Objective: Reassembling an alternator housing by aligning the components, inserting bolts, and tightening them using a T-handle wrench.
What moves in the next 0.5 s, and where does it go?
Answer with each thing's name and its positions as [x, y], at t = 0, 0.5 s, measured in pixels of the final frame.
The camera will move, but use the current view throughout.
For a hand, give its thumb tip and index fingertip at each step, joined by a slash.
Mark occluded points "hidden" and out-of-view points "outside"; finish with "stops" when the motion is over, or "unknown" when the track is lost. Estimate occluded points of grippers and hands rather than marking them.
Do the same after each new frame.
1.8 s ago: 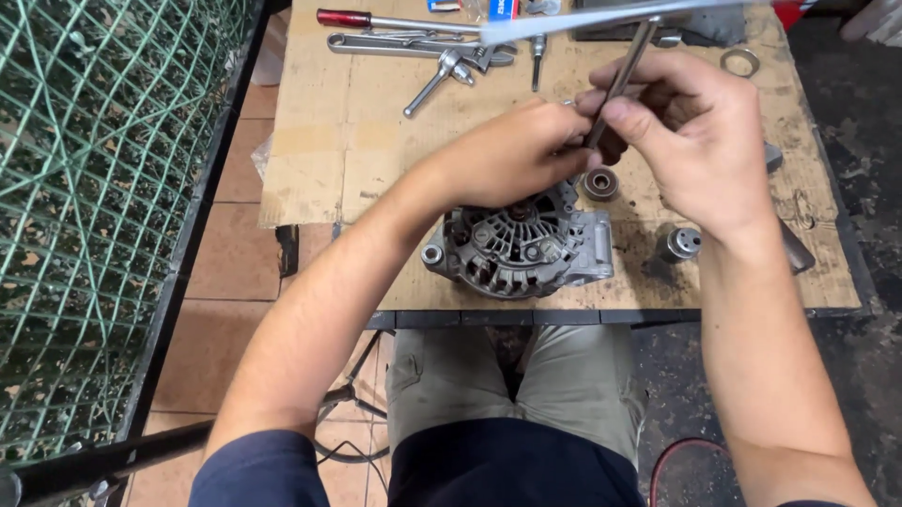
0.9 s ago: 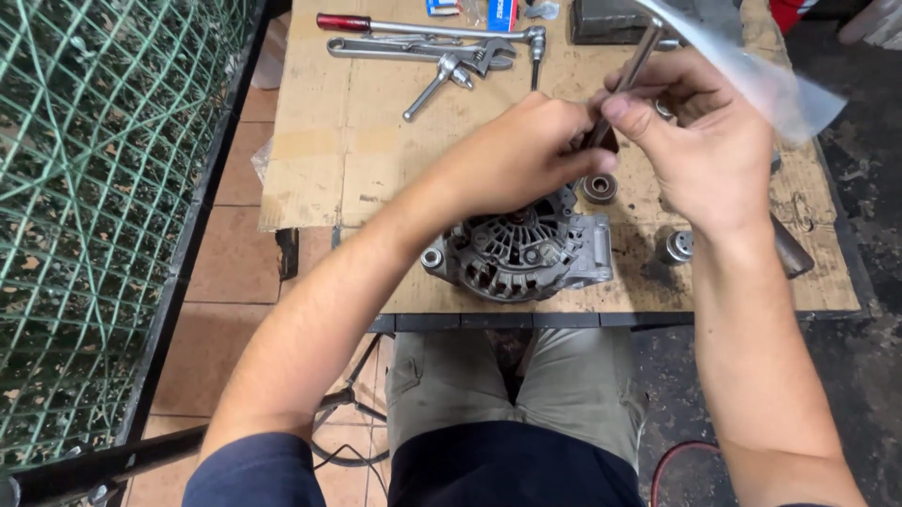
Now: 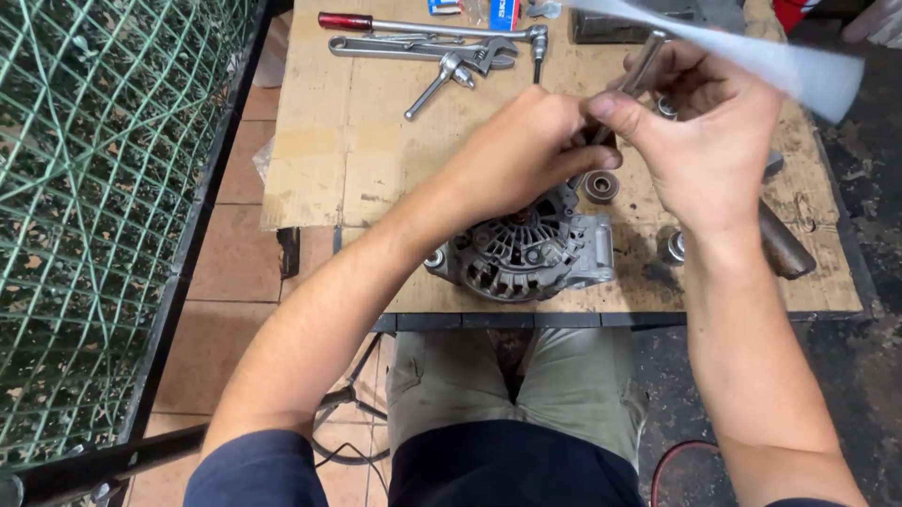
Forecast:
steel T-handle wrench: [636, 75] [655, 83]
right hand: [594, 96]/[640, 74] [609, 96]/[620, 68]

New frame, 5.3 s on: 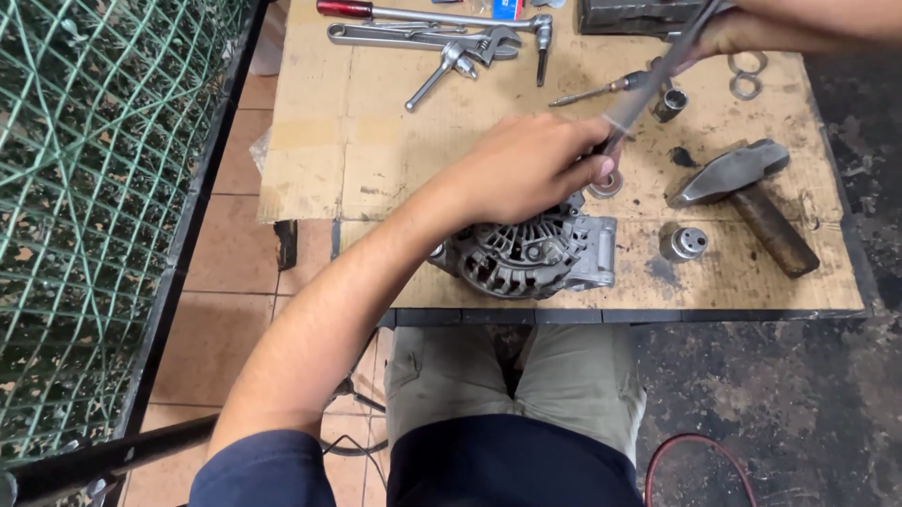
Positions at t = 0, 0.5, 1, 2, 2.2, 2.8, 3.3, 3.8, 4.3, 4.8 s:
steel T-handle wrench: [653, 82] [651, 57] [462, 150] [513, 181] [508, 167] [448, 141] [462, 138] [447, 150] [437, 155] [467, 152]
left hand: [603, 174]/[595, 173] [646, 113]/[644, 108] [462, 244]/[453, 215] [478, 250]/[481, 228] [473, 241]/[481, 223] [473, 232]/[452, 202] [461, 229]/[458, 190] [458, 230]/[462, 198] [459, 229]/[455, 218] [476, 228]/[480, 199]

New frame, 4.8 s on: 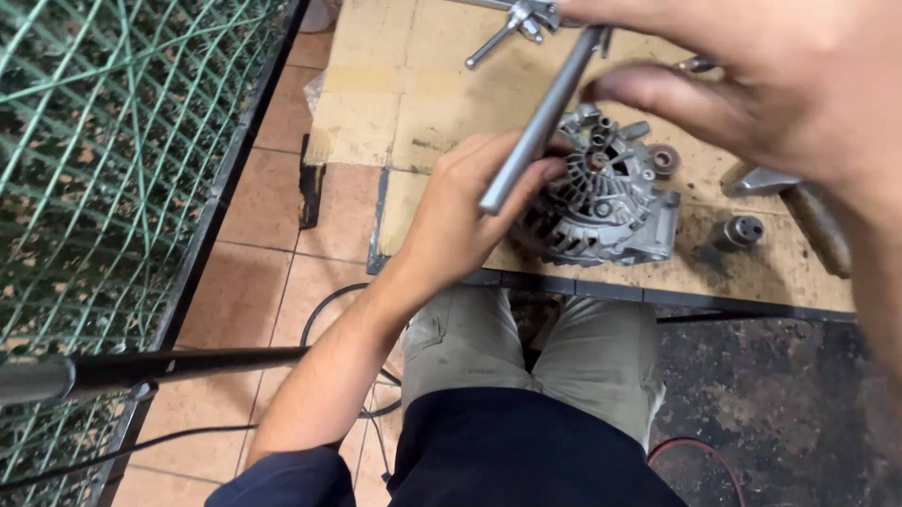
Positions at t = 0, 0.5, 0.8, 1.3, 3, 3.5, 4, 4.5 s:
steel T-handle wrench: [560, 96] [541, 151] [529, 147] [567, 148] hidden hidden [554, 179] [509, 157]
left hand: [555, 176]/[563, 147] [559, 262]/[535, 147] [559, 264]/[520, 145] [559, 266]/[522, 153] [552, 270]/[525, 184] [553, 275]/[520, 191] [554, 272]/[526, 185] [552, 269]/[519, 186]

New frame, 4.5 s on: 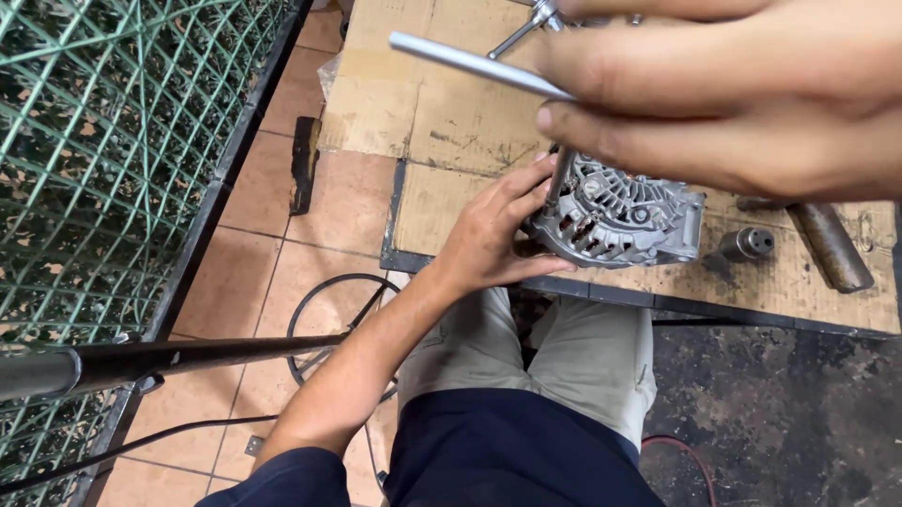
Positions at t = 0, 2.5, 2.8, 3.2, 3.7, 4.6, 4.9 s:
steel T-handle wrench: [564, 158] [797, 148] [831, 131] [787, 151] [787, 117] [743, 149] [867, 185]
grey metal alternator: [617, 208] [654, 227] stops
left hand: [572, 270]/[552, 186] [798, 196]/[772, 191] [758, 192]/[741, 182] [768, 189]/[760, 175] [758, 179]/[733, 162] [665, 279]/[690, 183] [721, 170]/[689, 192]
right hand: [607, 148]/[556, 64] [819, 121]/[809, 121] outside outside unknown

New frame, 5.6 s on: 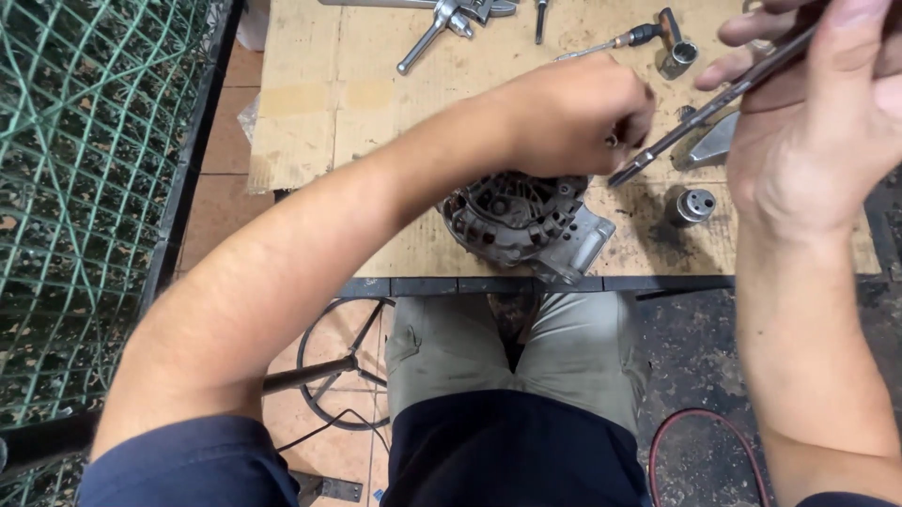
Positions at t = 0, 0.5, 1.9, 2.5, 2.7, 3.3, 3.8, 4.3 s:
steel T-handle wrench: [733, 93] [679, 74] [638, 112] [657, 122] stops
grey metal alternator: [521, 211] [521, 211] [513, 192] [513, 183] [517, 189] [515, 182] stops
left hand: [614, 150]/[614, 155] [637, 146]/[597, 140] [435, 173]/[466, 119] [463, 251]/[423, 187] [472, 242]/[407, 168] [496, 219]/[426, 169] [495, 218]/[429, 169] [481, 218]/[424, 169]
right hand: [860, 2]/outside outside [643, 120]/[643, 88] [606, 196]/[602, 155] [562, 244]/[607, 173] [522, 219]/[592, 155] [528, 214]/[592, 149] [534, 212]/[593, 154]

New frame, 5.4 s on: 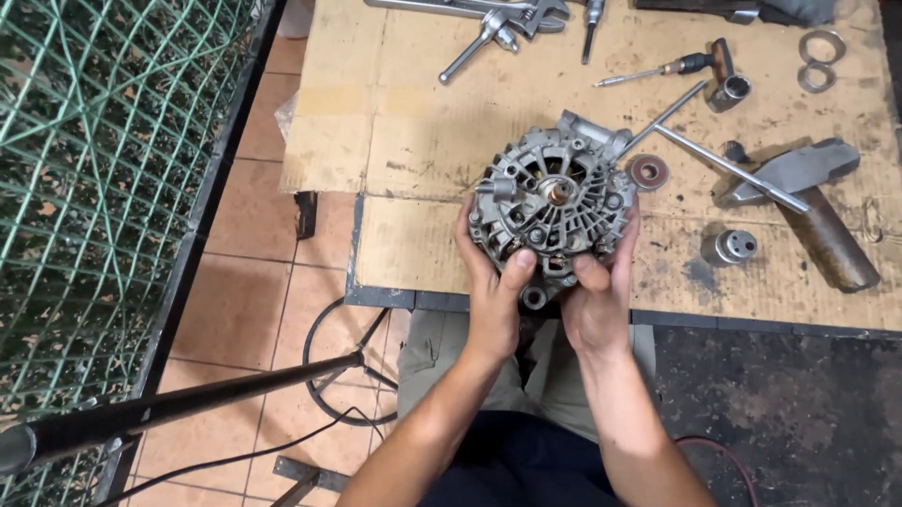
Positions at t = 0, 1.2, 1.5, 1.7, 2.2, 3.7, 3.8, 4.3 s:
steel T-handle wrench: [709, 156] [709, 156] [709, 156] [709, 156] [711, 163] [672, 173] [640, 196] [655, 198]
grey metal alternator: [552, 206] [554, 204] [552, 206] [549, 208] [553, 213] [563, 221] stops
left hand: [529, 244]/[463, 188] [523, 247]/[463, 189] [525, 259]/[472, 202] [510, 261]/[466, 204] [476, 222]/[473, 210] [601, 292]/[576, 258] [603, 287]/[570, 259] [608, 290]/[592, 252]
right hand: [574, 251]/[637, 188] [587, 246]/[638, 183] [587, 251]/[631, 187] [589, 253]/[631, 194] [711, 179]/[719, 150] [623, 238]/[630, 204] [599, 251]/[613, 220] [597, 248]/[609, 216]

